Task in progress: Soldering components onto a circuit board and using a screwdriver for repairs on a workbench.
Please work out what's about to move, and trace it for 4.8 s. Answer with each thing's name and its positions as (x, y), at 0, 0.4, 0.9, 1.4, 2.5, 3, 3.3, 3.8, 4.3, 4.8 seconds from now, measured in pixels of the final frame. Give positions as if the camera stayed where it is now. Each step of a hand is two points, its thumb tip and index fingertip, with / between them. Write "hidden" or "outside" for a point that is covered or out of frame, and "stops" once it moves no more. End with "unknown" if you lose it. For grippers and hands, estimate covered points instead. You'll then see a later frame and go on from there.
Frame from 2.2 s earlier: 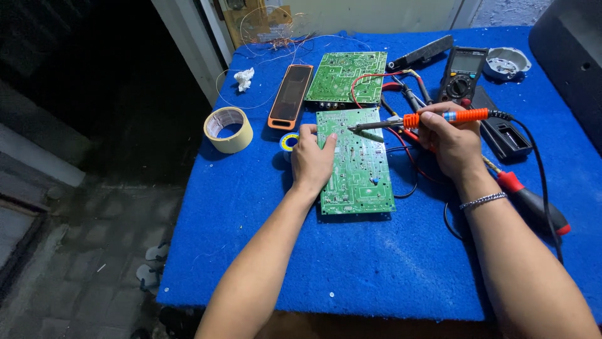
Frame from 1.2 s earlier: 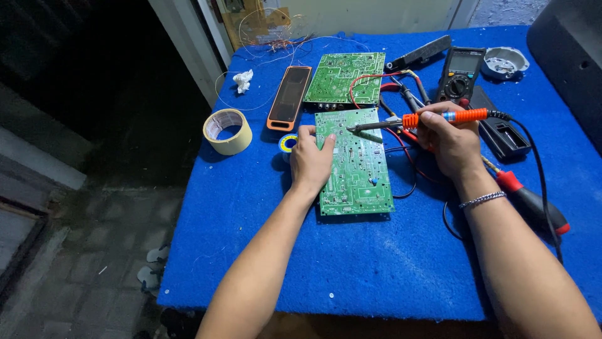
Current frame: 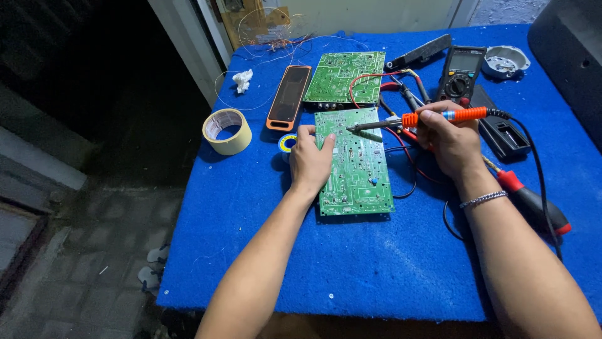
orange soldering iron: (420, 118) (421, 117) (422, 116) (422, 116) (423, 115) (423, 116) (423, 115) (423, 114) (429, 110) (431, 109)
right hand: (422, 114)/(420, 113) (423, 112)/(421, 112) (423, 110)/(422, 112) (423, 111)/(422, 112) (424, 109)/(424, 111) (424, 109)/(424, 112) (426, 109)/(425, 111) (426, 106)/(425, 110) (431, 102)/(432, 108) (435, 102)/(433, 106)

